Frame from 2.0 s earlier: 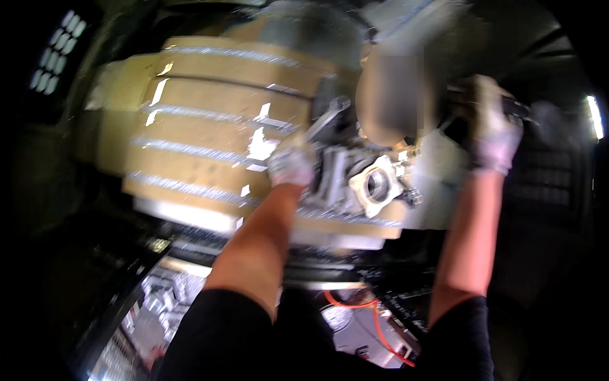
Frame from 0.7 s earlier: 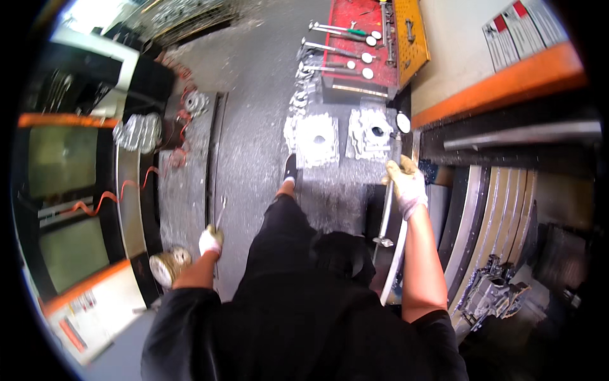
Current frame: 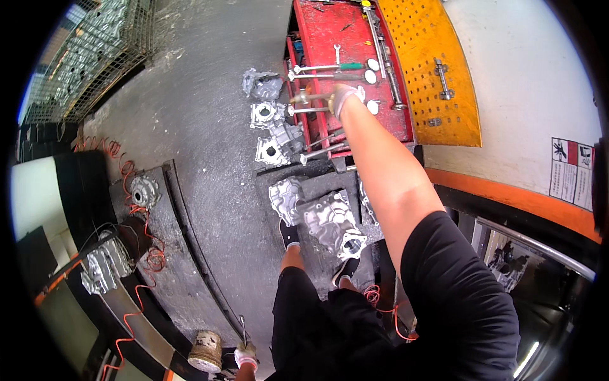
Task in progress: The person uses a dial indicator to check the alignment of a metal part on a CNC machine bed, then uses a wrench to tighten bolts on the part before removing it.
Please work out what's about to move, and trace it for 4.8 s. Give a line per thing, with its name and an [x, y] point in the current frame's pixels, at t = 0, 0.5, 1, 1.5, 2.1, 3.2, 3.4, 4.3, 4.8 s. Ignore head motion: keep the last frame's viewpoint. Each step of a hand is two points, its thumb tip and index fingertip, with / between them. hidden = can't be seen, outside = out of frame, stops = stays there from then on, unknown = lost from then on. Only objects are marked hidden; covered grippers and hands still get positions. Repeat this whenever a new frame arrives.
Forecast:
silver combination wrench: [245, 335] [238, 323] [238, 330] [238, 312] [265, 281] [499, 249] [505, 245] [503, 234] [504, 236]
black-handled dial bore gauge: [333, 76] [333, 76] [334, 78] [370, 113] [528, 330] [528, 321] [534, 308] [536, 284] [538, 282]
left hand: [250, 343]/[248, 345] [246, 332]/[246, 333] [246, 337]/[247, 339] [245, 322]/[246, 323] [267, 294]/[257, 295] [496, 252]/[493, 248] [502, 247]/[501, 243] [500, 239]/[500, 233] [502, 241]/[501, 235]
right hand: [337, 109]/[336, 107] [331, 97]/[327, 103] [342, 71]/[338, 76] [369, 96]/[359, 102] [511, 306]/[510, 300] [523, 323]/[521, 321] [535, 307]/[532, 306] [531, 274]/[527, 275] [534, 275]/[530, 277]

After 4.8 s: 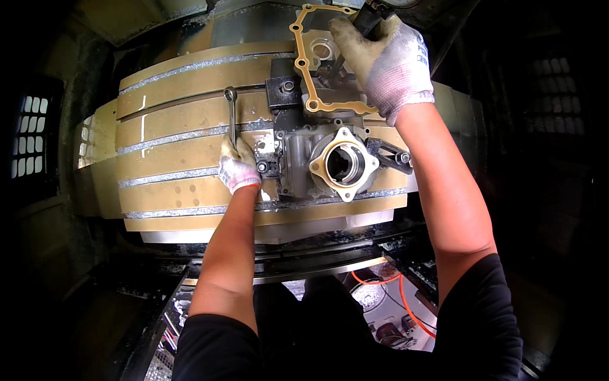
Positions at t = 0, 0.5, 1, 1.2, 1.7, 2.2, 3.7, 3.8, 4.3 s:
silver combination wrench: [232, 124] [234, 123] [236, 123] [235, 123] [237, 122] [238, 120] outside outside [273, 378]
black-handled dial bore gauge: [360, 29] [355, 33] [371, 29] [378, 31] [381, 33] [535, 134] [246, 329] [217, 349] [162, 338]
left hand: [240, 138]/[231, 134] [240, 138]/[233, 132] [242, 138]/[233, 133] [240, 139]/[233, 132] [241, 139]/[234, 135] [242, 136]/[233, 134] outside outside [276, 380]/[281, 380]
right hand: [346, 25]/[365, 34] [330, 19]/[348, 26] [351, 24]/[361, 27] [355, 25]/[362, 33] [360, 29]/[365, 36] [584, 168]/[570, 116] [234, 332]/[230, 321] [208, 353]/[198, 340] [149, 334]/[152, 334]

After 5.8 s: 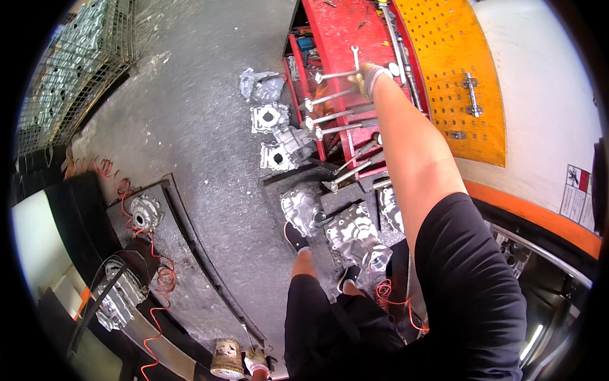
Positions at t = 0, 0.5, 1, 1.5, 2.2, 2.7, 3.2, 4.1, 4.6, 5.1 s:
silver combination wrench: [250, 341] [255, 342] [246, 315] [327, 315] [499, 252] [511, 238] [510, 236] [506, 233] [507, 236] [508, 239]
green-handled dial bore gauge: [359, 72] [356, 61] [525, 262] [507, 307] [509, 323] [532, 301] [533, 273] [531, 262] stops
left hand: [256, 348]/[255, 346] [262, 350]/[262, 352] [254, 324]/[254, 324] [330, 322]/[321, 324] [496, 258]/[496, 251] [509, 241]/[509, 235] stops
right hand: [359, 64]/[353, 73] [355, 52]/[347, 52] [537, 258]/[527, 243] [510, 303]/[507, 298] [510, 322]/[508, 320] [533, 303]/[533, 300] [535, 271]/[532, 270] [533, 264]/[530, 261] stops

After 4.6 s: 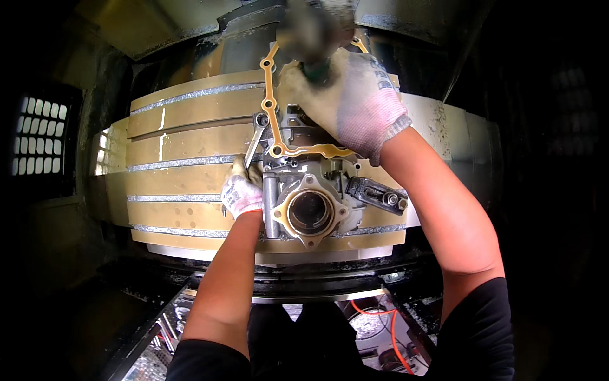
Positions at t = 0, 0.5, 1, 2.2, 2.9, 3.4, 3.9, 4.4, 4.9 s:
silver combination wrench: [252, 147] [258, 145] [261, 146] [264, 146] [262, 145] [240, 144] [234, 340] outside outside
green-handled dial bore gauge: [314, 71] [301, 76] [294, 90] [307, 85] [343, 88] outside [358, 354] [326, 340] [244, 369]
left hand: [249, 167]/[243, 157] [253, 165]/[246, 157] [255, 166]/[250, 158] [255, 169]/[250, 158] [260, 164]/[252, 162] [242, 171]/[239, 166] [239, 349]/[235, 343] outside outside
right hand: [294, 73]/[305, 69] [290, 73]/[304, 65] [295, 73]/[307, 72] [307, 71]/[317, 72] [378, 45]/[375, 47] outside [356, 340]/[363, 335] [325, 331]/[328, 325] [237, 360]/[240, 354]

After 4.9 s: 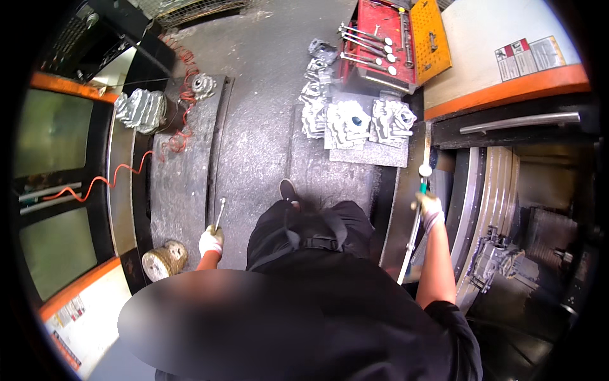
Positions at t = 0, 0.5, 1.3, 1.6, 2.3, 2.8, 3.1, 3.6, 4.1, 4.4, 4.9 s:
silver combination wrench: [218, 220] [199, 196] [193, 225] [196, 220] [202, 207] [232, 185] [270, 174] [434, 217] [470, 267] [481, 238] [498, 216]
green-handled dial bore gauge: [420, 205] [410, 89] [379, 33] [376, 36] [370, 26] [370, 26] [370, 26] [370, 26] [370, 26] [370, 26] hidden
left hand: [219, 229]/[217, 230] [202, 203]/[202, 212] [194, 234]/[192, 240] [189, 225]/[187, 233] [199, 224]/[197, 234] [233, 193]/[230, 200] [270, 184]/[269, 190] [437, 221]/[432, 226] [476, 268]/[469, 274] [487, 238]/[475, 243] [498, 221]/[496, 215]
right hand: [418, 193]/[417, 196] [408, 75]/[406, 85] [380, 31]/[379, 32] [379, 34]/[376, 35] [369, 41]/[370, 45] [380, 135]/[383, 133] [394, 206]/[393, 205] [413, 257]/[409, 246] [456, 273]/[450, 269] [474, 268]/[468, 266] [505, 256]/[508, 266]

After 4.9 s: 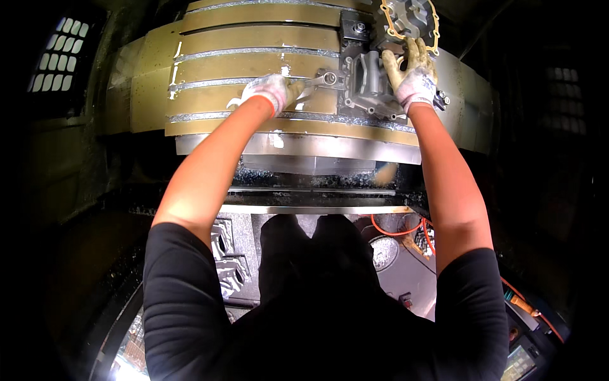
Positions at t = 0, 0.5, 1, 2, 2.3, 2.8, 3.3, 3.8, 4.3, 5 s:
silver combination wrench: [290, 90] [297, 67] [286, 74] [400, 182] [435, 143] [414, 109] [412, 107] [414, 108] [415, 109] [457, 113]
left hand: [299, 96]/[291, 84] [309, 70]/[291, 68] [285, 80]/[258, 77] [406, 154]/[411, 175] [435, 111]/[438, 94] [419, 83]/[424, 77] stops
right hand: [384, 56]/[410, 38] [384, 59]/[411, 42] [395, 55]/[415, 40] [391, 211]/[380, 208] [422, 158]/[403, 159] [402, 109]/[384, 106] [404, 109]/[386, 109] [405, 106]/[386, 102] [406, 107]/[390, 107] [480, 122]/[477, 125]

